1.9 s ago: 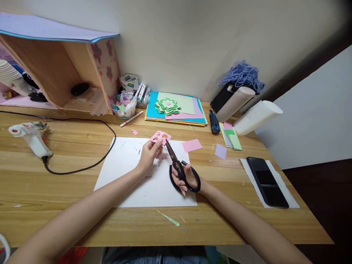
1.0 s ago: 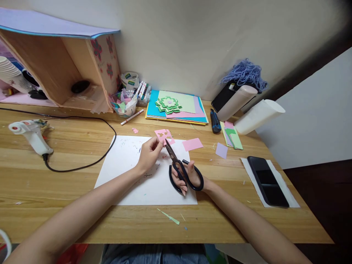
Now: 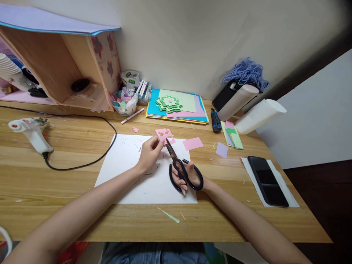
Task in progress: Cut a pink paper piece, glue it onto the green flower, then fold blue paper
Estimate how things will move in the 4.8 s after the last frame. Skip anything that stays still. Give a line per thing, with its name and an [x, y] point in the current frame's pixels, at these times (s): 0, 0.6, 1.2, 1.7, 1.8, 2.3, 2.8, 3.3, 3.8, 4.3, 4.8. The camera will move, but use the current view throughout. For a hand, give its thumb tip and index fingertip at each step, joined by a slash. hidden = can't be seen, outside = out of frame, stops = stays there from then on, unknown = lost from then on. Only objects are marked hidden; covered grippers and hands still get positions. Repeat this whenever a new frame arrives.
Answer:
left hand: [165, 140]/[165, 146] [167, 143]/[166, 152] [170, 144]/[167, 154] [163, 141]/[161, 153] [162, 140]/[160, 151] [163, 137]/[162, 148] [161, 138]/[162, 147] [160, 137]/[161, 146] [160, 138]/[160, 144] [166, 142]/[165, 148] [169, 144]/[168, 156]

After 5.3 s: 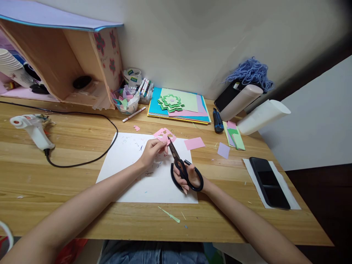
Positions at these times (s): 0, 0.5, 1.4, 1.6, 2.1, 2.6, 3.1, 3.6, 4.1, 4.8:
pink paper with cut-out holes: [165, 136] [168, 135] [169, 137] [169, 139] [168, 138] [169, 141] [169, 143] [171, 138] [169, 136] [168, 136]
left hand: [167, 141]/[167, 154] [164, 137]/[163, 147] [162, 137]/[164, 146] [163, 138]/[163, 148] [163, 140]/[163, 150] [162, 138]/[162, 150] [161, 137]/[160, 147] [166, 140]/[165, 146] [169, 142]/[166, 152] [168, 141]/[165, 152]

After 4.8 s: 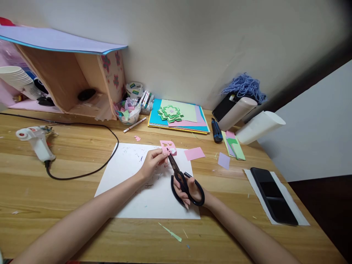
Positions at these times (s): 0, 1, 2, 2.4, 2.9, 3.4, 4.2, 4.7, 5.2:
pink paper with cut-out holes: [169, 147] [170, 155] [168, 156] [169, 157] [164, 154] [165, 156] [164, 155] stops
left hand: [169, 152]/[165, 163] [165, 150]/[164, 158] [164, 148]/[162, 157] [164, 147]/[162, 157] [163, 149]/[163, 155] stops

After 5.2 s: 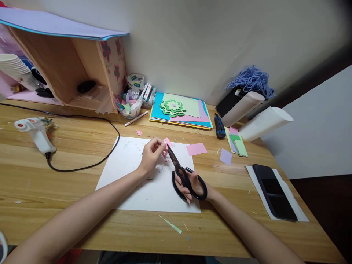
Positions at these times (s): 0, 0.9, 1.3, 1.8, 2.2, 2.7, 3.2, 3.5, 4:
black scissors: [183, 175] [183, 174] [182, 174] [183, 174] [182, 174] [182, 174] [182, 174] [182, 174] [197, 158]
pink paper with cut-out holes: [167, 147] [174, 149] [173, 152] [173, 154] [171, 154] stops
left hand: [166, 144]/[164, 148] [170, 146]/[165, 153] [168, 146]/[164, 153] [169, 147]/[165, 154] [166, 147]/[162, 153] [164, 147]/[160, 152] [164, 148]/[160, 153] [164, 148]/[161, 153] [158, 140]/[152, 138]
right hand: [196, 172]/[179, 182] [193, 171]/[179, 181] [194, 173]/[179, 182] [194, 172]/[179, 181] [193, 174]/[180, 183] [197, 173]/[179, 184] [196, 173]/[179, 184] [194, 173]/[179, 183] [213, 152]/[193, 163]

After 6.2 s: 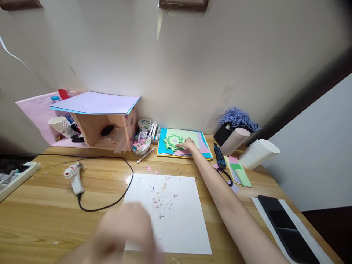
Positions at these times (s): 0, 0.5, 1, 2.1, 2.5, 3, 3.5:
green layered paper flower: [174, 142] [171, 143] [169, 143] [181, 179] stops
tiny pink paper flower: [157, 172] [157, 172] hidden [167, 169] [176, 166] [180, 168] [180, 169]
right hand: [176, 145]/[184, 141] [172, 146]/[180, 143] [171, 142]/[177, 141] [181, 169]/[180, 169] [178, 168]/[178, 169] [181, 170]/[182, 170] [182, 171]/[180, 171]

